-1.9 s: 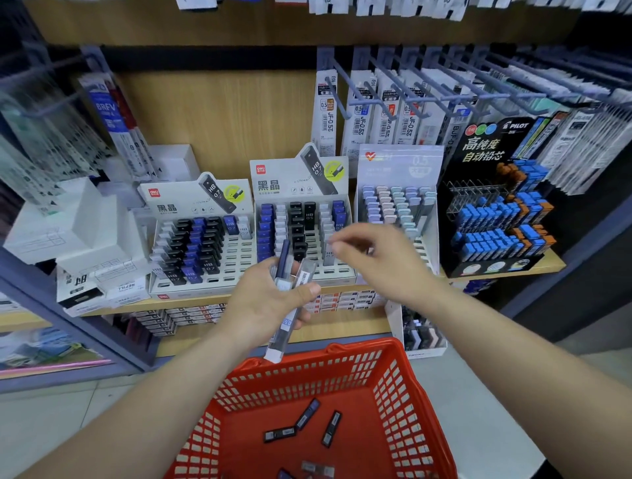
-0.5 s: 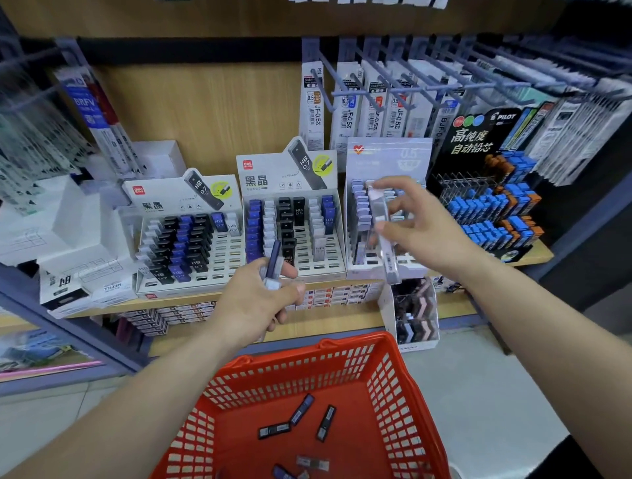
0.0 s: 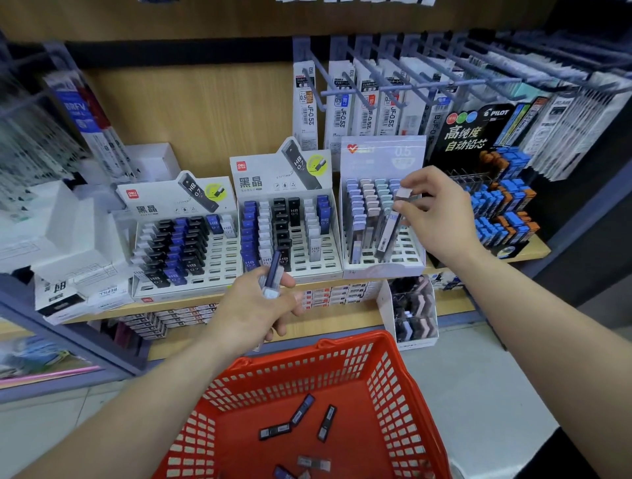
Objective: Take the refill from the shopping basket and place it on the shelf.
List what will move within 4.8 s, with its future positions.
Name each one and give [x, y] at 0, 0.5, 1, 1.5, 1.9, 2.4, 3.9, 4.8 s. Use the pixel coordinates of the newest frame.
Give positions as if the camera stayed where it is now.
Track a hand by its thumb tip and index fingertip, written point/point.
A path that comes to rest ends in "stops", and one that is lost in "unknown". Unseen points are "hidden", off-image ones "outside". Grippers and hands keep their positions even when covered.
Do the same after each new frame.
long clear pastel lead case: [391, 225] [377, 230] [374, 235] [371, 237] [373, 232] stops
white HB lead case: hidden [279, 275] [282, 278] [281, 277] [288, 277] [307, 247] [224, 230] [227, 232]
blue HB lead case: [273, 270] [270, 268] [272, 268] [268, 268] [277, 265] [250, 270] [128, 285] [244, 317]
left hand: [297, 292]/[290, 283] [289, 284]/[284, 281] [291, 283]/[279, 278] [289, 287]/[281, 280] [299, 284]/[291, 271] [275, 286]/[267, 284] [157, 294]/[150, 291] [231, 294]/[233, 295]
right hand: [396, 200]/[402, 184] [383, 213]/[385, 204] [384, 216]/[381, 214] [378, 220]/[375, 213] [303, 256]/[294, 255] [322, 234]/[322, 228] [208, 217]/[208, 221] [265, 314]/[259, 310]

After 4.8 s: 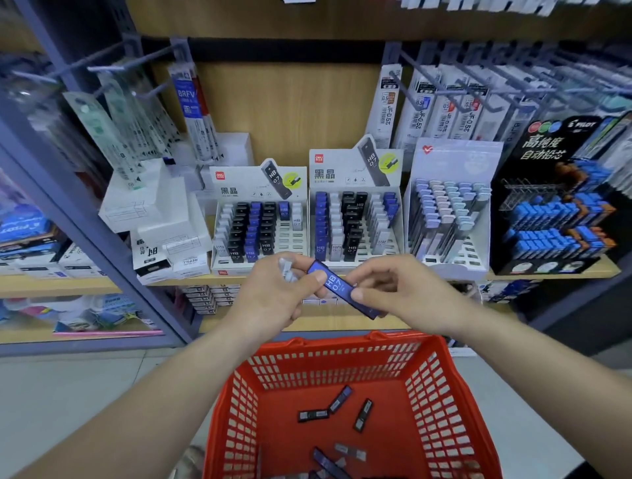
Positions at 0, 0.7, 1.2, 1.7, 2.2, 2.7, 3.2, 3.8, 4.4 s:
blue HB lead case: [342, 289] [390, 256] [398, 218] [395, 221] [393, 219] stops
white HB lead case: hidden hidden hidden [327, 282] [326, 280] [364, 270] [363, 265] [363, 258] [372, 257]
white HB lead case: [286, 269] [311, 264] [323, 269] [315, 262] [311, 261] [328, 258] [317, 263] [321, 263] [300, 269]
left hand: [319, 270]/[320, 273] [328, 265]/[338, 266] [343, 268]/[343, 275] [343, 270]/[344, 267] [343, 267]/[338, 269] [373, 274]/[361, 268] [356, 272]/[349, 267] [354, 271]/[347, 263] [314, 272]/[320, 262]
right hand: [351, 292]/[346, 288] [394, 231]/[402, 226] [406, 207]/[403, 201] [400, 209]/[395, 201] [393, 212]/[391, 206] [382, 258]/[374, 267] [383, 254]/[379, 261] [373, 252]/[370, 238] [381, 246]/[383, 237]

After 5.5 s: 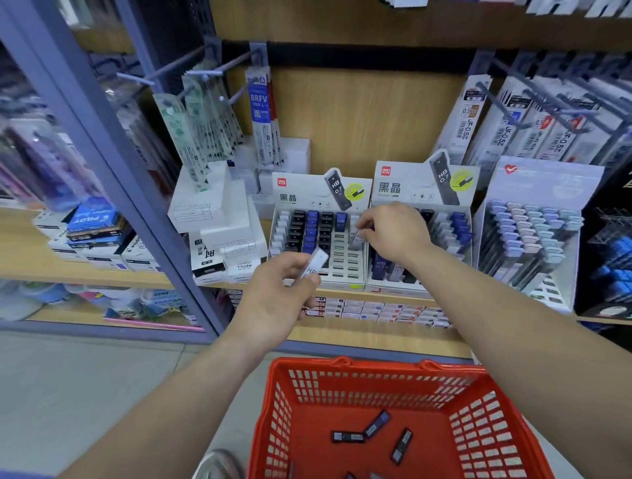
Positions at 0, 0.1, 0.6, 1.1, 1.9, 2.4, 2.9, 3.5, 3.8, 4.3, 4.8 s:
white HB lead case: [312, 267] [313, 267] [322, 266] [405, 318] [465, 256] [446, 272] [442, 269] [441, 265] [441, 265] hidden hidden
black lead case: [348, 437] [348, 437] [348, 437] [348, 437] [348, 437] [348, 437] [348, 437] [348, 437] [348, 437] [354, 434] [364, 418]
black lead case: [401, 445] [401, 445] [401, 445] [401, 445] [401, 445] [401, 445] [401, 445] [401, 445] [401, 445] [396, 439] [386, 433]
left hand: [314, 272]/[319, 261] [316, 273]/[322, 262] [325, 276]/[334, 261] [429, 331]/[423, 303] [425, 274]/[416, 249] [421, 300]/[415, 249] [419, 296]/[416, 249] [365, 444]/[356, 415] [346, 466]/[335, 438] [353, 441]/[348, 424] [367, 423]/[366, 416]
right hand: [364, 226]/[357, 224] [362, 225]/[355, 225] [356, 229]/[353, 228] [437, 323]/[438, 322] [503, 251]/[506, 243] [477, 265]/[469, 255] [460, 262]/[454, 251] [429, 443]/[426, 411] [416, 472]/[418, 449] [394, 444]/[401, 432] [389, 436]/[390, 422]

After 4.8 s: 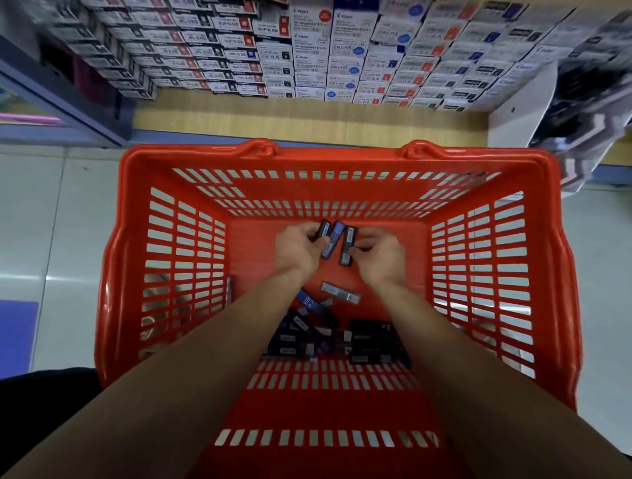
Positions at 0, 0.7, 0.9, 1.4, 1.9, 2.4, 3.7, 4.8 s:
black lead case: [322, 231] [326, 245] [322, 245] hidden hidden hidden hidden hidden
black lead case: [348, 246] [335, 253] [332, 255] hidden hidden hidden hidden hidden
left hand: [325, 237]/[325, 229] [330, 253]/[324, 240] [333, 254]/[328, 241] [323, 265]/[317, 252] [322, 273]/[319, 257] [323, 275]/[321, 258] [349, 266]/[335, 273] [340, 256]/[330, 265]
right hand: [351, 249]/[354, 235] [342, 261]/[339, 246] [344, 264]/[337, 249] [361, 345]/[358, 317] [386, 373]/[375, 347] [381, 368]/[370, 360] [346, 285]/[350, 275] [324, 277]/[321, 268]

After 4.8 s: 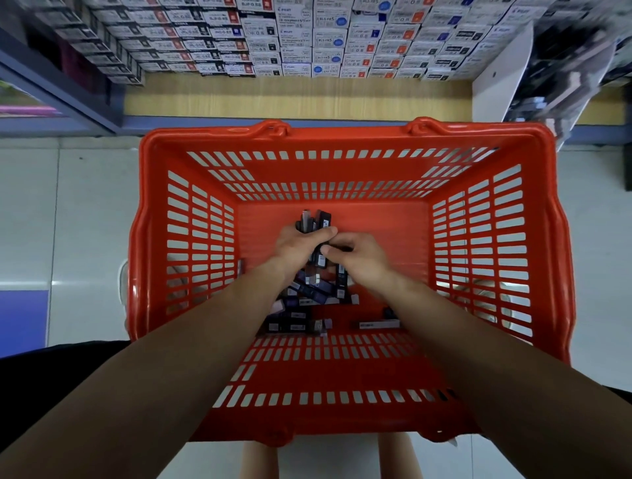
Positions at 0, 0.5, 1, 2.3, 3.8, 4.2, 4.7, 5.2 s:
bunch of lead cases: [314, 232] [305, 239] [304, 237] hidden outside outside hidden hidden
black HB lead case: hidden hidden hidden [257, 153] outside outside outside hidden
left hand: [335, 227]/[326, 236] [323, 236]/[309, 240] [323, 243]/[311, 241] unknown
right hand: [321, 246]/[318, 239] [341, 284]/[337, 259] [334, 263]/[338, 256] unknown

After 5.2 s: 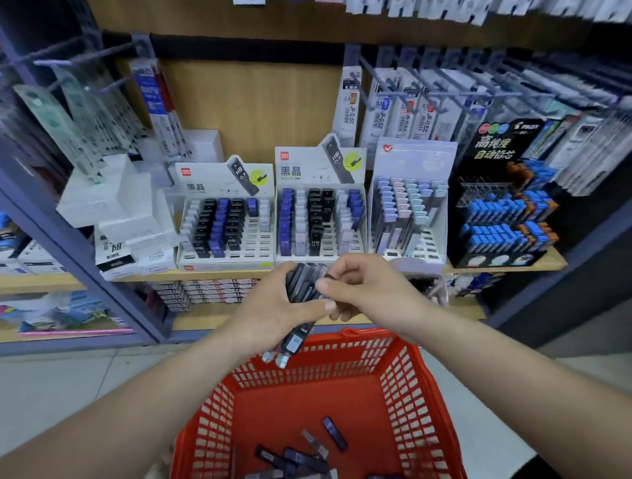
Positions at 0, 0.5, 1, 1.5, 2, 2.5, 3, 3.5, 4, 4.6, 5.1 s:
bunch of lead cases: [300, 296] [276, 279] [267, 280] [267, 275] [248, 267] [256, 267] [257, 266] [255, 267] [292, 285] [265, 268] [295, 265]
black HB lead case: [304, 324] [328, 272] [313, 282] [335, 258] [328, 210] stops
long clear light-blue lead case: hidden [277, 297] [267, 299] [272, 291] [252, 285] [259, 285] [260, 285] [258, 285] [291, 311] [323, 274] [340, 303]
left hand: [336, 299]/[321, 282] [305, 265]/[293, 267] [293, 269]/[278, 263] [294, 262]/[282, 265] [274, 254]/[261, 258] [280, 254]/[266, 255] [283, 253]/[269, 254] [281, 255]/[266, 258] [324, 284]/[312, 276] [298, 268]/[284, 262] [326, 266]/[316, 255]
right hand: [319, 282]/[327, 289] [350, 257]/[353, 252] [322, 299]/[318, 272] [336, 236]/[338, 226] [329, 202]/[329, 197] [332, 205]/[331, 199] [331, 203]/[331, 199] [329, 200]/[327, 200] [320, 261]/[316, 262] [343, 272]/[351, 273] [327, 293]/[320, 248]

